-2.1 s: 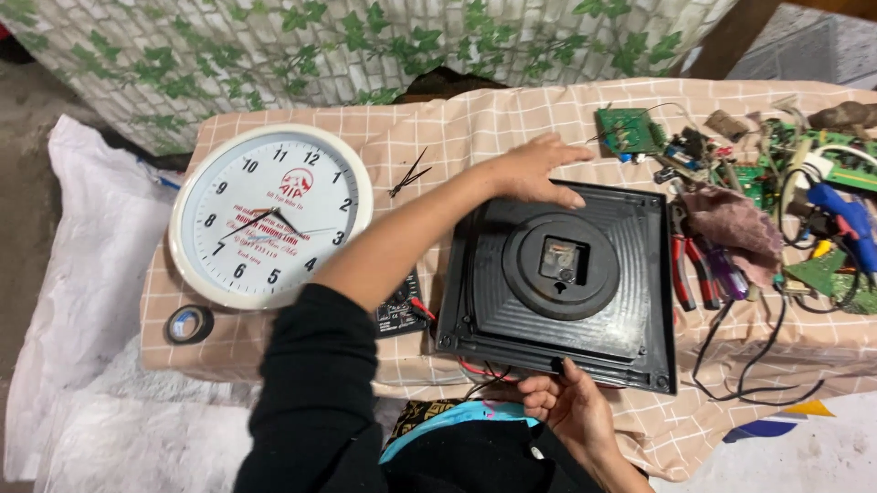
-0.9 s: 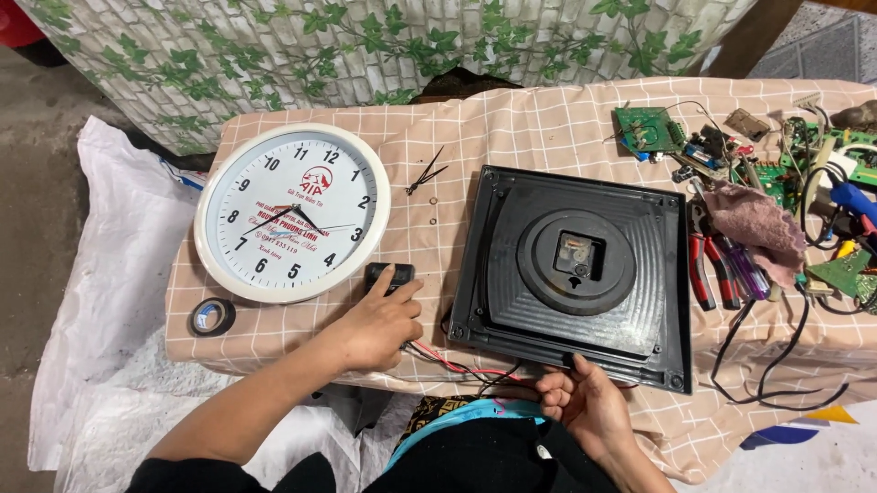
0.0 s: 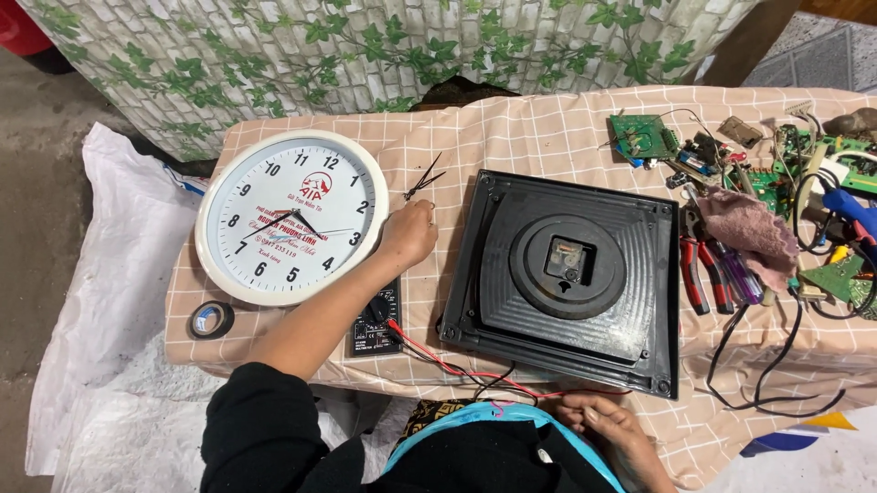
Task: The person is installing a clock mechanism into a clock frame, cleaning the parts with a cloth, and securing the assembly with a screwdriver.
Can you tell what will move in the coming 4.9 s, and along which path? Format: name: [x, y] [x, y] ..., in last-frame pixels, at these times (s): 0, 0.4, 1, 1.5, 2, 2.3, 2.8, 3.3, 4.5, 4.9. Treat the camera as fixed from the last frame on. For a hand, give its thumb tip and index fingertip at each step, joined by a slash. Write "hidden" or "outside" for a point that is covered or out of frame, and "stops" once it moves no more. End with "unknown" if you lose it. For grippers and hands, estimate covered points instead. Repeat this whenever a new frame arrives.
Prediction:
small brass nut: hidden hidden hidden [519, 285] [540, 320] [544, 317] [550, 304] [609, 300] [620, 292] [638, 285]
small metal washer: [430, 205] [430, 205] [430, 205] [430, 205] [430, 205] [430, 205] [430, 205] hidden hidden [455, 210]
left hand: [431, 226]/[427, 223] [436, 225]/[427, 223] [423, 204]/[422, 225] [519, 284]/[512, 292] [545, 307]/[535, 318] [547, 306]/[535, 317] [547, 300]/[544, 314] [426, 196]/[429, 200] [426, 206]/[424, 198] [449, 213]/[453, 209]
right hand: [587, 414]/[566, 398] [590, 414]/[569, 401] [581, 417]/[565, 404] [560, 350]/[558, 342] [542, 328]/[547, 315] [549, 322]/[550, 312] [556, 314]/[556, 306] [610, 301]/[614, 294] [621, 294]/[627, 291] [642, 292]/[638, 287]

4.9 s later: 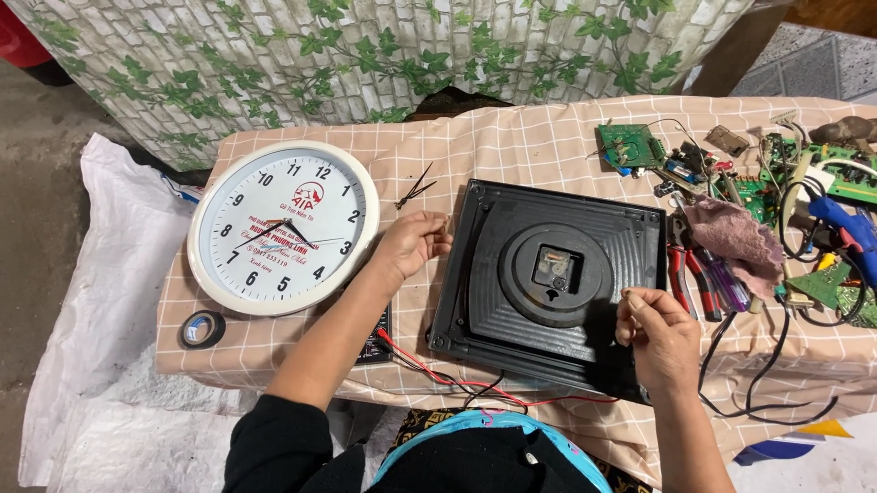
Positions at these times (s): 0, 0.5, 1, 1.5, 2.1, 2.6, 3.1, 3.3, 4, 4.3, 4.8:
black square clock frame: [551, 285] [551, 285] [551, 285] [551, 285] [551, 285] [558, 287] [555, 286] [554, 286] [560, 272] [559, 241] [542, 234]
small brass nut: [628, 292] [616, 296] [612, 300] [609, 298] hidden hidden hidden hidden hidden hidden hidden
small metal washer: [447, 218] [472, 245] [461, 243] hidden hidden hidden [404, 192] stops
left hand: [442, 221]/[446, 217] [466, 247]/[472, 243] [458, 241]/[460, 241] [417, 184]/[416, 185] [403, 182]/[409, 180] [397, 176]/[406, 175] [467, 233]/[453, 234] [479, 244]/[461, 235] [483, 240]/[459, 207] [475, 211]/[451, 169] [454, 185]/[455, 173]
right hand: [632, 299]/[628, 293] [625, 301]/[615, 296] [624, 304]/[611, 298] [630, 302]/[610, 296] [649, 319]/[638, 316] [669, 348]/[673, 343] [659, 356]/[664, 372] [652, 351]/[683, 378] [655, 356]/[705, 373] [646, 332]/[663, 335] [625, 321]/[663, 332]

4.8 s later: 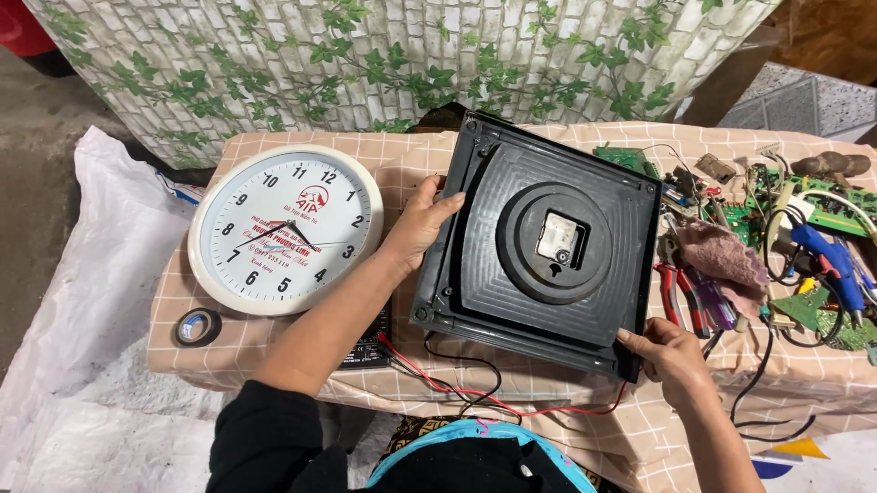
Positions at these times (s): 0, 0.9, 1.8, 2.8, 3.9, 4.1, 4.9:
black square clock frame: [543, 245] [536, 287] [548, 299] [538, 287] [531, 291] stops
pink cloth: [721, 259] [721, 259] [721, 259] [711, 241] [812, 255] [821, 249] [821, 249]
left hand: [462, 194]/[462, 183] [450, 248]/[440, 237] [462, 272]/[449, 268] [450, 257]/[455, 251] [444, 248]/[455, 243] stops
right hand: [618, 334]/[654, 346] [659, 277]/[652, 268] [422, 202]/[406, 200] [695, 274]/[710, 223] [774, 258]/[788, 254] [748, 264]/[745, 276] [759, 259]/[759, 256]

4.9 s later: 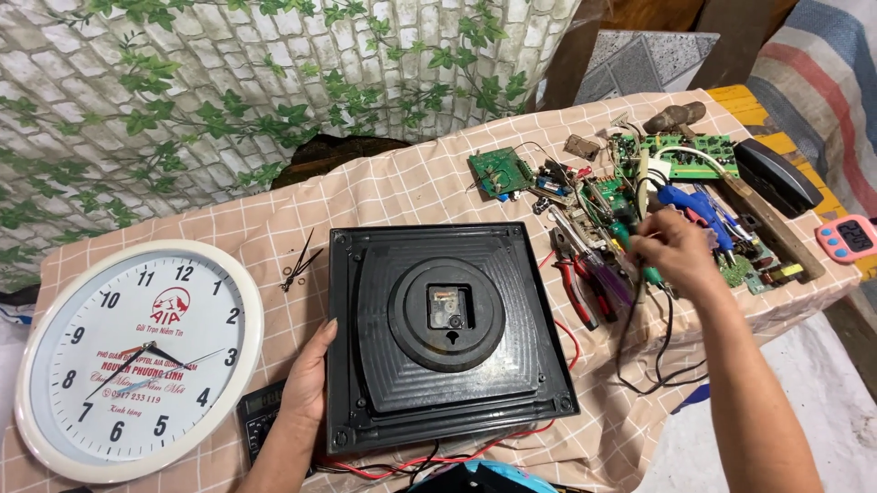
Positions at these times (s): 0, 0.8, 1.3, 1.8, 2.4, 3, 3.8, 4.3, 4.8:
green-handled soldering iron: [623, 237] [621, 233] [630, 226] [648, 271] [562, 347] [553, 342] [546, 337] [543, 337] [525, 338]
left hand: [337, 325]/[344, 314] [334, 322]/[348, 315] [333, 319]/[352, 312] [343, 333]/[349, 309] [351, 346]/[337, 311] [351, 345]/[339, 309] [351, 336]/[346, 312] [361, 332]/[326, 307] [435, 370]/[436, 313]
right hand: [637, 242]/[635, 240] [622, 260]/[641, 258] [643, 250]/[649, 260] [668, 322]/[682, 282] [601, 391]/[591, 356] [592, 385]/[581, 351] [580, 379]/[568, 341] [587, 385]/[579, 354] [566, 382]/[559, 354]

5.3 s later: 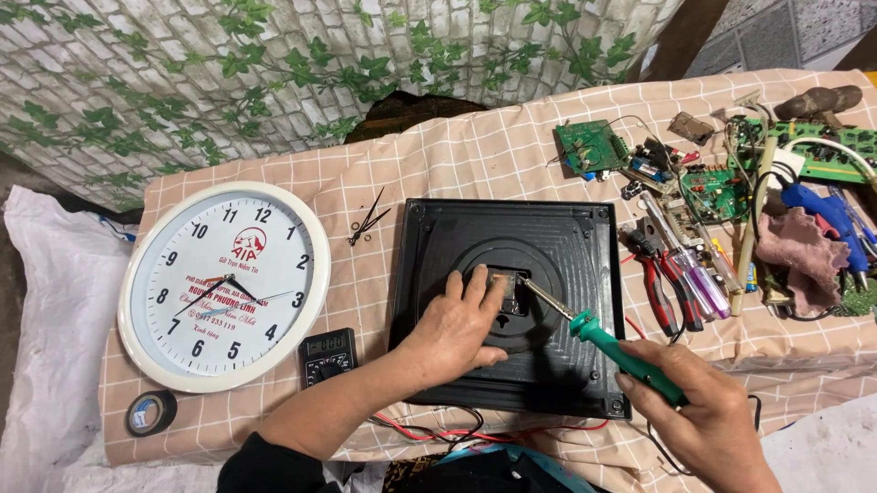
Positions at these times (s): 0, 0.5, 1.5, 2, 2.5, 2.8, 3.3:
left hand: [504, 360]/[502, 277] [481, 352]/[499, 284] stops
right hand: [622, 383]/[623, 351] [618, 382]/[629, 352] [607, 379]/[614, 359] stops

